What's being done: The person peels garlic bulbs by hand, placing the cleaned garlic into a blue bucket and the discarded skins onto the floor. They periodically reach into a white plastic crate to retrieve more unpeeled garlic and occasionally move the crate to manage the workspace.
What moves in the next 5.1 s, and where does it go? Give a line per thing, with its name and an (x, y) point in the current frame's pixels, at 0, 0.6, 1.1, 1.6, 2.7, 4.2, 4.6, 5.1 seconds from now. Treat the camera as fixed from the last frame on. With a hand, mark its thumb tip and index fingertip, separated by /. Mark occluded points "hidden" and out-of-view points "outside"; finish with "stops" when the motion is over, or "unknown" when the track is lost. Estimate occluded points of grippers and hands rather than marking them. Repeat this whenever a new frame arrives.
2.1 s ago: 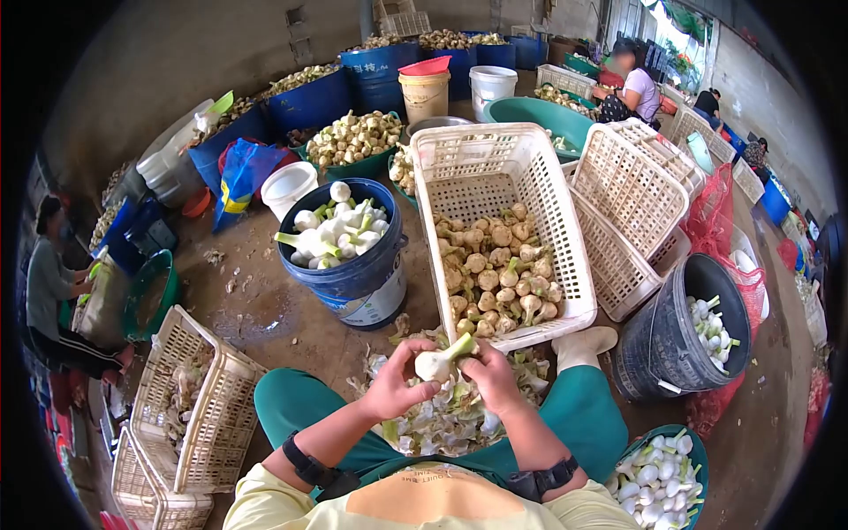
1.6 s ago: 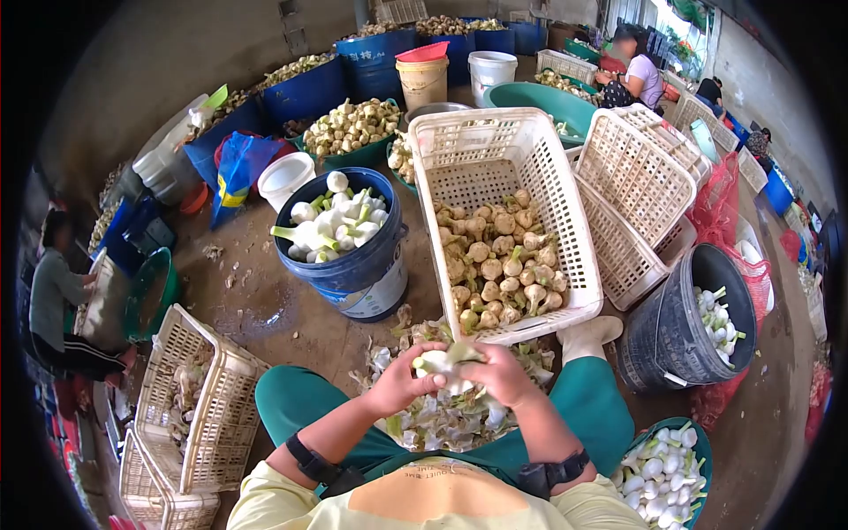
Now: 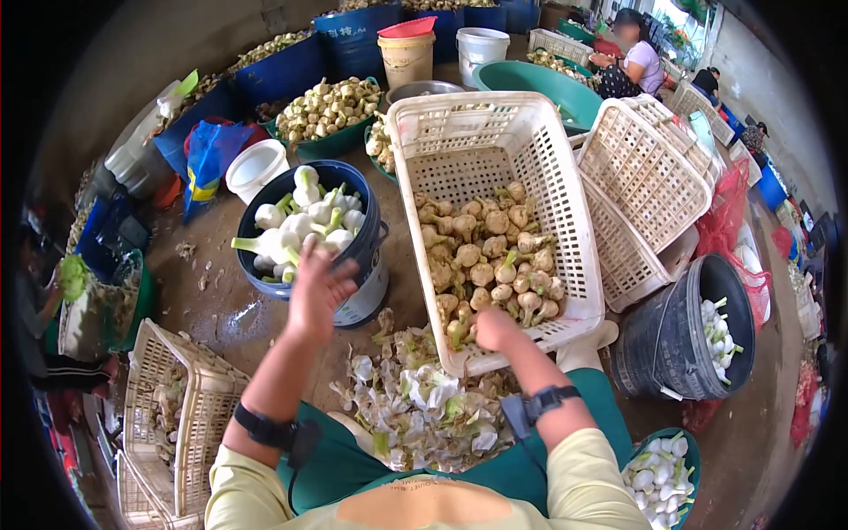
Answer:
garlic bulb with green stalk: hidden (435, 380) (427, 414) (414, 402) (429, 425) (429, 418) (504, 354) hidden
left hand: (320, 249)/(319, 241) (441, 408)/(429, 369) (436, 434)/(424, 395) (390, 381)/(412, 382) (421, 444)/(431, 399) (427, 431)/(432, 363) (436, 390)/(415, 337) (430, 387)/(426, 349)
right hand: (483, 334)/(471, 327) (450, 371)/(452, 354) (455, 408)/(445, 399) (439, 413)/(438, 403) (462, 405)/(465, 395) (457, 386)/(454, 378) (500, 371)/(510, 334) (499, 310)/(503, 306)

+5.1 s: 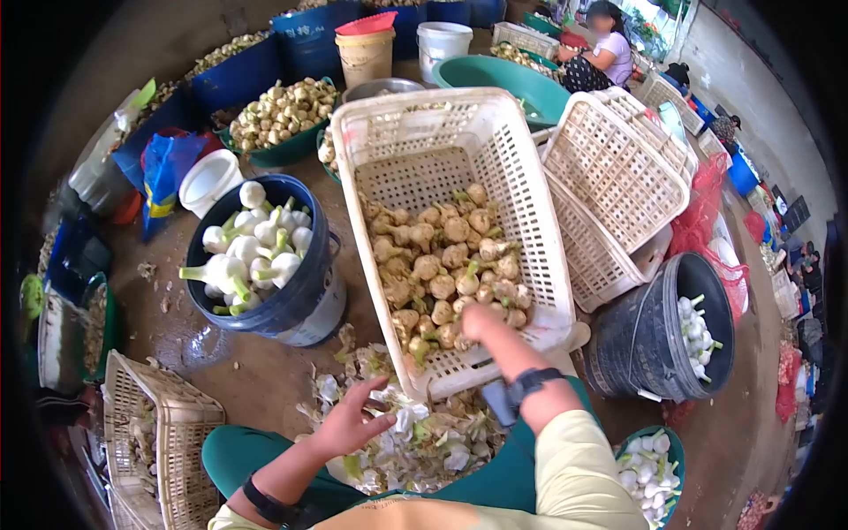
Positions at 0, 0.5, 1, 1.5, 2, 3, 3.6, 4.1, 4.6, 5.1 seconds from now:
garlic bulb with green stalk: hidden (399, 403) (398, 445) (407, 465) (397, 453) (365, 451) (656, 308) hidden hidden hidden
garlic bulb with green stalk: hidden hidden hidden hidden hidden hidden hidden hidden (385, 432) (376, 452)
left hand: (392, 421)/(384, 380) (411, 426)/(395, 389) (414, 465)/(400, 434) (415, 486)/(419, 452) (414, 466)/(396, 425) (348, 429)/(386, 413) (367, 409)/(356, 374) (387, 416)/(382, 383) (395, 445)/(392, 437) (352, 437)/(368, 422)
right hand: (462, 326)/(466, 320) (415, 392)/(405, 382) (419, 435)/(407, 416) (438, 458)/(420, 455) (423, 455)/(422, 443) (451, 456)/(448, 454) (660, 335)/(649, 300) (438, 339)/(439, 332) (405, 423)/(399, 414) (402, 465)/(393, 450)

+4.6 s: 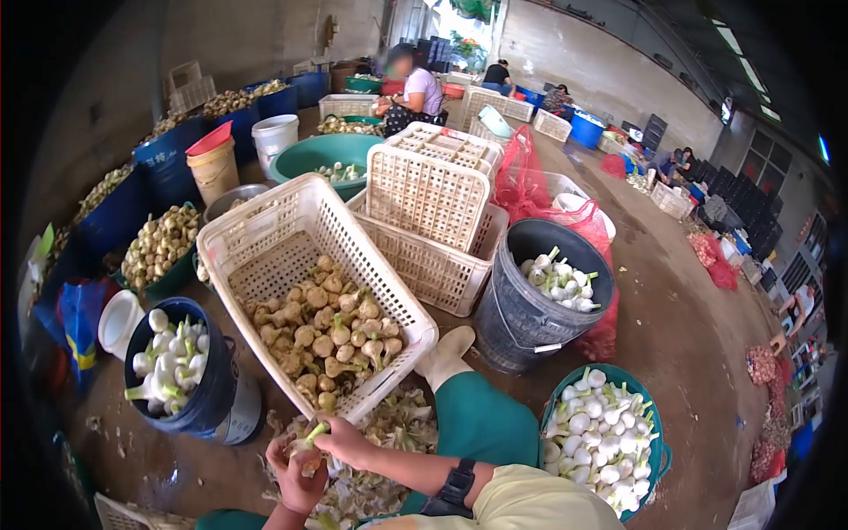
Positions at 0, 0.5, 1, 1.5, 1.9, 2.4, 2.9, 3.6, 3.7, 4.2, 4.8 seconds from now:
garlic bulb with green stalk: (306, 453) (306, 471) (314, 480) (288, 491) (282, 462) (264, 443) (270, 438) hidden hidden hidden hidden
garlic bulb with green stalk: hidden hidden hidden hidden hidden hidden hidden hidden (317, 388) (317, 451) (296, 459)
left hand: (322, 465)/(310, 453) (280, 460)/(291, 450) (301, 470)/(304, 448) (266, 479)/(284, 427) (261, 450)/(280, 413) (246, 430)/(260, 405) (251, 424)/(271, 405) (264, 426)/(237, 399) (293, 439)/(268, 406) (332, 459)/(301, 441) (270, 450)/(306, 453)
right hand: (315, 440)/(309, 436) (329, 475)/(318, 466) (339, 441)/(334, 431) (342, 464)/(335, 469) (303, 467)/(307, 461) (321, 489)/(318, 487) (319, 436)/(310, 434) (337, 400)/(325, 400) (323, 391)/(311, 382) (325, 441)/(314, 434) (337, 459)/(326, 457)

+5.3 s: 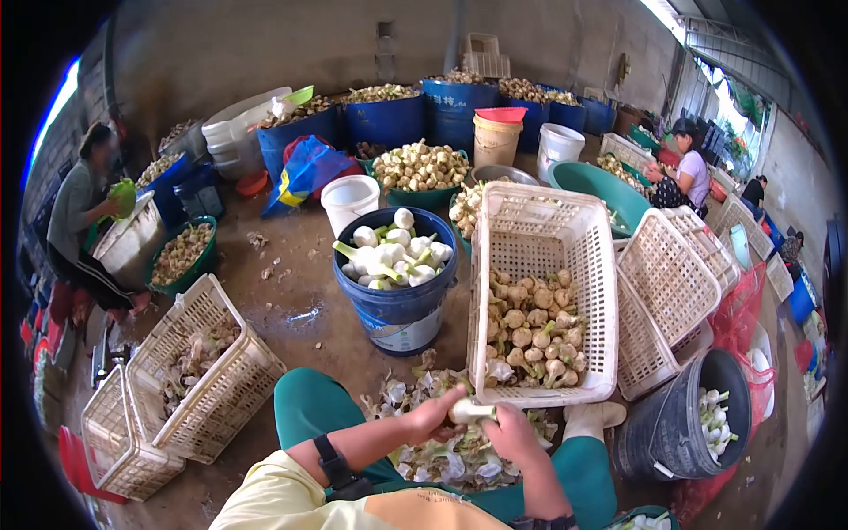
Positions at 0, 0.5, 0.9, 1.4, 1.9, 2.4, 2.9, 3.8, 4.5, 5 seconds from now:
garlic bulb with green stalk: (464, 412) (459, 411) (464, 402) (453, 403) (629, 354) hidden hidden hidden hidden hidden
garlic bulb with green stalk: hidden hidden hidden hidden hidden hidden (464, 412) (459, 406) (450, 410) (436, 402)
left hand: (465, 389)/(476, 414) (462, 401)/(483, 398) (476, 397)/(472, 369) (456, 365)/(483, 369) (473, 385)/(465, 348) (462, 383)/(456, 359) (476, 418)/(477, 380) (478, 433)/(472, 390) (473, 429)/(467, 395) (439, 381)/(453, 375)
right hand: (482, 423)/(482, 406) (512, 399)/(510, 392) (479, 411)/(484, 402) (469, 440)/(468, 433) (636, 352)/(629, 343) (554, 375)/(551, 376) (491, 398)/(490, 385) (488, 413)/(486, 404) (481, 410)/(484, 403) (483, 431)/(479, 426)

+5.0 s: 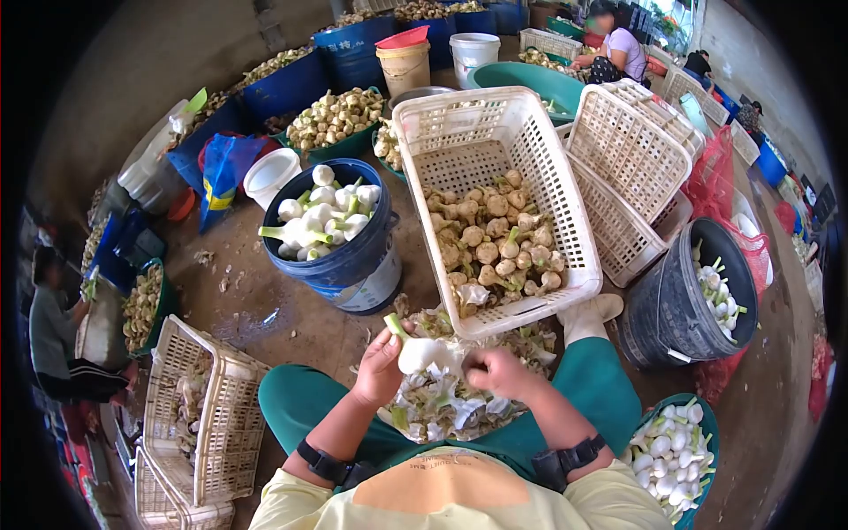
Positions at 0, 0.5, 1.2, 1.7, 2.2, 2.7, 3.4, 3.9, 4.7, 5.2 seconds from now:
garlic bulb with green stalk: (416, 354) (413, 340) (334, 195) (345, 177) stops
garlic bulb with green stalk: hidden hidden hidden (492, 293) (453, 323) (449, 366) (424, 352) (410, 365) (372, 266) hidden
left hand: (397, 340)/(413, 326) (400, 317)/(416, 309) (342, 184)/(331, 167) (429, 285)/(428, 261) (459, 335)/(458, 306) (469, 389)/(441, 346) (437, 335)/(448, 327) (407, 337)/(446, 308) (347, 243)/(365, 217) (382, 248)/(379, 217)
right hand: (469, 375)/(464, 370) (450, 373)/(446, 361) (491, 277)/(490, 275) (491, 303)/(502, 300) (470, 314)/(469, 309) (473, 349)/(465, 353) (451, 365)/(443, 357) (493, 359)/(469, 352) (450, 373)/(447, 367) (506, 276)/(499, 268)

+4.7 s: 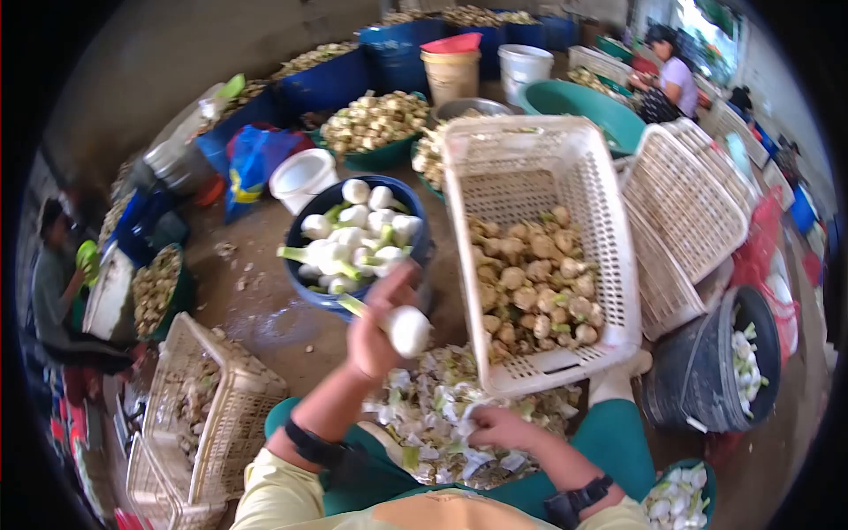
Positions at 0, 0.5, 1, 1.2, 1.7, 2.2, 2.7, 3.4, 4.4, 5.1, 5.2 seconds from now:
garlic bulb with green stalk: hidden (552, 302) (480, 384) (476, 409) (462, 432) (475, 429) (486, 434) (454, 406) (447, 287) (404, 245) (359, 212)
left hand: (378, 303)/(402, 268) (418, 300)/(418, 266) (490, 410)/(487, 362) (480, 429)/(490, 392) (452, 425)/(471, 415) (483, 461)/(478, 410) (484, 455)/(485, 415) (438, 389)/(456, 382) (422, 291)/(438, 296) (391, 259)/(379, 256) (355, 236)/(340, 228)
right hand: (473, 437)/(470, 430) (542, 327)/(536, 317) (491, 384)/(495, 376) (484, 404)/(489, 384) (485, 433)/(484, 418) (512, 425)/(516, 411) (514, 434)/(515, 423) (470, 435)/(470, 416) (462, 302)/(465, 289) (515, 298)/(506, 289) (538, 286)/(528, 277)

